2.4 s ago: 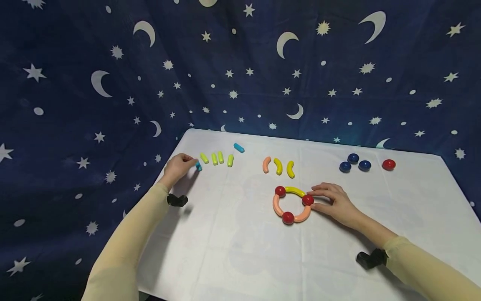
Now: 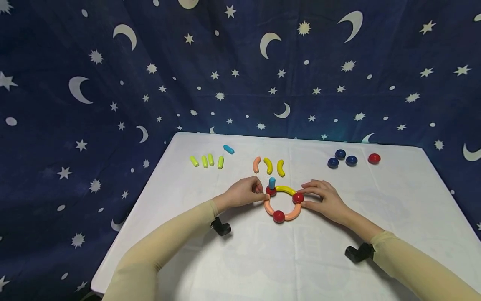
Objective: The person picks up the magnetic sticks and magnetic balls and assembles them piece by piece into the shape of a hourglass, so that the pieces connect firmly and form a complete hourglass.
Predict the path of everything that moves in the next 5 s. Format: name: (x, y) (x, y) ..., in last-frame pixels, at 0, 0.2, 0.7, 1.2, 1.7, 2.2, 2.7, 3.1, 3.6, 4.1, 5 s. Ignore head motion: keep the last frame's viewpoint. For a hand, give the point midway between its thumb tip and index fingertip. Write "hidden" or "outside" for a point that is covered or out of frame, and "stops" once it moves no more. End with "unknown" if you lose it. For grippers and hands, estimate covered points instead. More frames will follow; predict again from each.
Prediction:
ring of curved magnetic sticks and red balls: (283, 203) (282, 203) (283, 204) (273, 206) (280, 202) stops
short blue magnetic stick: (272, 183) (272, 183) (282, 181) (281, 185) (297, 191) (302, 196) stops
short lime green magnetic stick: (194, 161) (194, 161) (194, 161) (194, 161) (194, 161) (194, 161) (194, 162) (194, 162) (192, 160) (196, 156) (274, 178)
left hand: (267, 195) (265, 201) (273, 192) (260, 206) (270, 187) (275, 185) (221, 156) (191, 161) (191, 165) (197, 160) (275, 180)
right hand: (302, 198) (301, 199) (302, 212) (294, 223) (305, 198) (304, 202) stops

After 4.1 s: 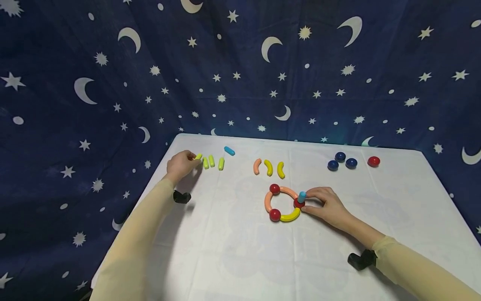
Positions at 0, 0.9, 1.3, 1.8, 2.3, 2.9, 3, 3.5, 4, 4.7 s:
short blue magnetic stick: (302, 197) (302, 197) (302, 197) (301, 196) (294, 205) (279, 208) stops
short lime green magnetic stick: (198, 157) (274, 179) (275, 182) (275, 183) (288, 179) (300, 191) stops
left hand: (198, 161) (276, 181) (277, 185) (272, 215) (268, 198) (273, 187) (272, 186) (214, 155) (203, 163) (205, 160)
right hand: (305, 204) (305, 204) (304, 204) (304, 204) (301, 215) (310, 199) (308, 197) (304, 198) stops

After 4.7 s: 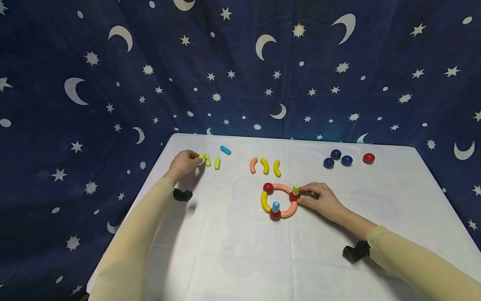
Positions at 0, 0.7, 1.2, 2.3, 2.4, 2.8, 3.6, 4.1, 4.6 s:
short blue magnetic stick: (276, 207) (276, 207) (276, 207) (276, 207) (276, 207) (276, 207) (277, 208) (285, 213) (285, 215)
short lime green magnetic stick: (202, 156) (267, 178) (269, 181) (269, 182) (269, 182) (268, 181) (267, 182) (267, 189) (266, 190)
left hand: (201, 160) (269, 180) (271, 183) (270, 188) (270, 188) (270, 188) (269, 189) (268, 195) (266, 197)
right hand: (300, 196) (300, 196) (300, 196) (300, 196) (301, 196) (300, 196) (300, 195) (335, 168) (380, 155)

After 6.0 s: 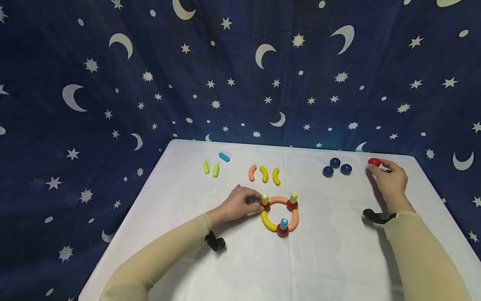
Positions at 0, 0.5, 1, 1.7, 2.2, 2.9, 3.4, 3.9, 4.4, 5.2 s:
short blue magnetic stick: (284, 224) (284, 224) (284, 224) (284, 224) (284, 224) (284, 224) (284, 224) (283, 222) (294, 209) (299, 205)
red magnetic ball: (374, 163) (309, 163) (269, 190) (268, 192) (271, 192) (278, 192) (281, 194) (282, 194) (273, 190) (277, 192)
left hand: (265, 206) (266, 198) (269, 198) (270, 198) (271, 198) (276, 198) (278, 200) (270, 204) (265, 212) (276, 194)
right hand: (379, 162) (313, 163) (270, 190) (286, 189) (292, 199) (288, 200) (287, 199) (297, 203) (282, 190) (303, 205)

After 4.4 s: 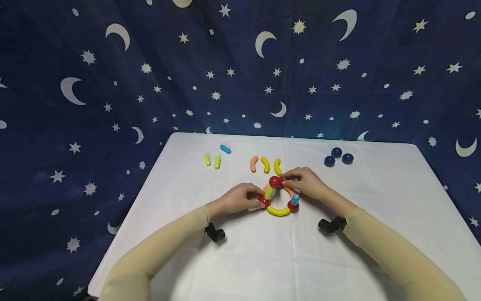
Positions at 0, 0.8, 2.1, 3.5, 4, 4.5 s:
short blue magnetic stick: (295, 200) (301, 195) (290, 192) (286, 196) (279, 201) (278, 201)
short lime green magnetic stick: (269, 192) (275, 195) (277, 197) (273, 187) stops
red magnetic ball: (275, 181) (278, 183) (284, 185) (284, 182) (281, 186) (281, 186)
left hand: (267, 203) (277, 185) (285, 189) (266, 190) (269, 187) (269, 187)
right hand: (283, 181) (305, 196) (293, 193) (297, 210) (294, 213) (299, 192)

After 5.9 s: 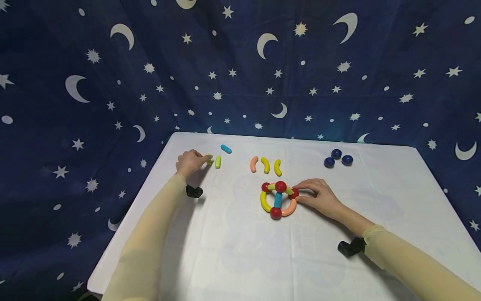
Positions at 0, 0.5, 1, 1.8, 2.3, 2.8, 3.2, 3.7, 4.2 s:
short lime green magnetic stick: (208, 160) (208, 157) (220, 149) (271, 174) (273, 177) stops
left hand: (206, 159) (205, 160) (222, 151) (273, 178) (276, 181) (277, 183) (277, 184) (278, 183) (271, 192)

